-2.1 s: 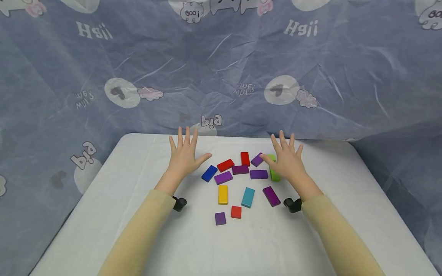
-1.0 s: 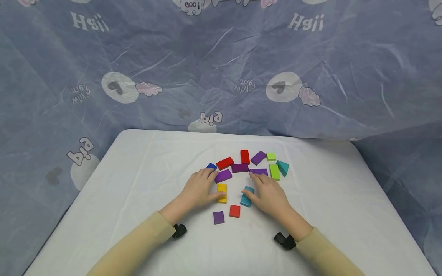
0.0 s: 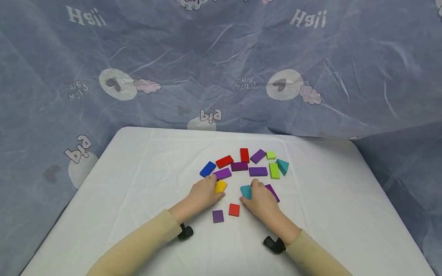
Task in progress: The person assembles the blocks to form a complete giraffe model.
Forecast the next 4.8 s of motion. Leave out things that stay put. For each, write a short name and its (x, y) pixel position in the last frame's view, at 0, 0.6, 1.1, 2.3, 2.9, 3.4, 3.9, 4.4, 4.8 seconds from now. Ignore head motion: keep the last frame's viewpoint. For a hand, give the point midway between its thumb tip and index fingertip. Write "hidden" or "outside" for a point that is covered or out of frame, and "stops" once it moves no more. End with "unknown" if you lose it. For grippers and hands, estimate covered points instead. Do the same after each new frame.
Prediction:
yellow rectangular block: (220, 187) (225, 188) (230, 192) stops
teal rectangular block: (247, 192) (242, 198) (233, 201) stops
dark purple rectangular block: (273, 192) (273, 192) (273, 192) hidden (266, 190) (249, 193) stops
left hand: (225, 190) (230, 190) (233, 191) (232, 198) stops
right hand: (251, 194) (246, 200) (241, 200) (253, 189) (269, 192) (250, 193) (248, 195) (257, 176) (264, 171)

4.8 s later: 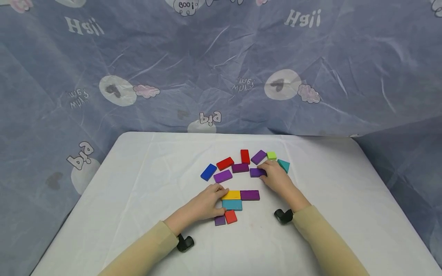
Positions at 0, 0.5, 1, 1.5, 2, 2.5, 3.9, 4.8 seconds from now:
violet rectangular block: (258, 172) (257, 195) (253, 208) stops
bright purple rectangular block: (222, 176) (222, 176) (222, 176) (222, 176) (222, 176) (222, 176) (216, 187) (212, 213)
right hand: (265, 172) (262, 196) (259, 211) (258, 208) (255, 201) stops

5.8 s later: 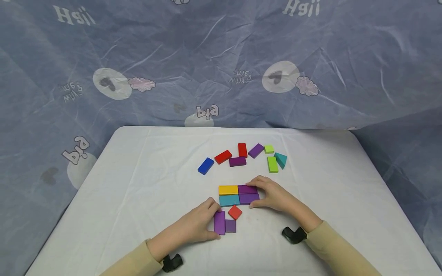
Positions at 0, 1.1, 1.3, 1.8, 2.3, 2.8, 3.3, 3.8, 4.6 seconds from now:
lime green rectangular block: (273, 165) (273, 165) (273, 165) (273, 165) (273, 165) (273, 165) (273, 165) (265, 195) (257, 217)
left hand: (226, 225) (234, 193) (235, 195) (235, 195) (231, 200) (231, 200) unknown
right hand: (253, 196) (252, 196) (252, 196) (252, 197) (252, 197) (267, 169) (275, 166) (267, 197) (259, 220)

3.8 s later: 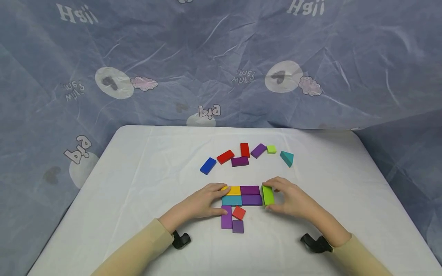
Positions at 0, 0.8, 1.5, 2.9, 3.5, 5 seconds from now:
lime green rectangular block: (268, 195) (260, 217) (259, 216) hidden (259, 216) (259, 216)
red square block: (239, 213) (239, 213) (239, 213) (239, 213) (256, 224) (262, 235)
right hand: (270, 197) (262, 221) (262, 210) (244, 217) (262, 227) (268, 229)

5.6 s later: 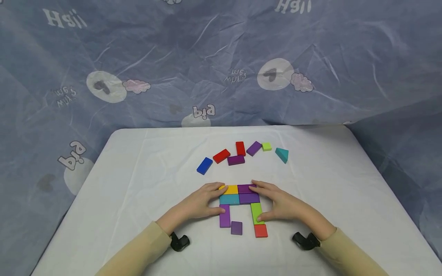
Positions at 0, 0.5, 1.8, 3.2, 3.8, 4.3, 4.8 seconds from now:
purple square block: (237, 228) (237, 228) (234, 233) (225, 234) stops
right hand: (257, 204) (257, 205) (258, 205) (258, 205) (257, 206) (258, 205) (252, 170)

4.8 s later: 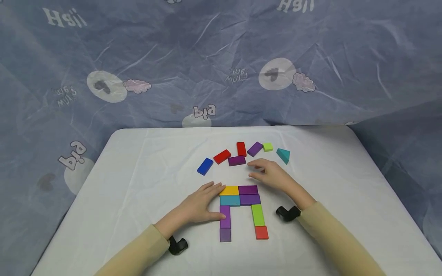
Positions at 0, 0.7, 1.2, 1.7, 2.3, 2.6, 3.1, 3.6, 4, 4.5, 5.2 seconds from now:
dark purple rectangular block: (237, 161) (237, 163) (258, 165) (265, 174) (263, 184) stops
purple rectangular block: (255, 149) (255, 149) (255, 149) (255, 149) (255, 149) (255, 149) (255, 149) (255, 149) (255, 149) (255, 149) (261, 158)
right hand: (253, 171) (242, 164) (265, 168) (268, 173) (267, 185) (266, 186) (266, 186) (266, 185) (266, 157) (260, 148) (267, 157)

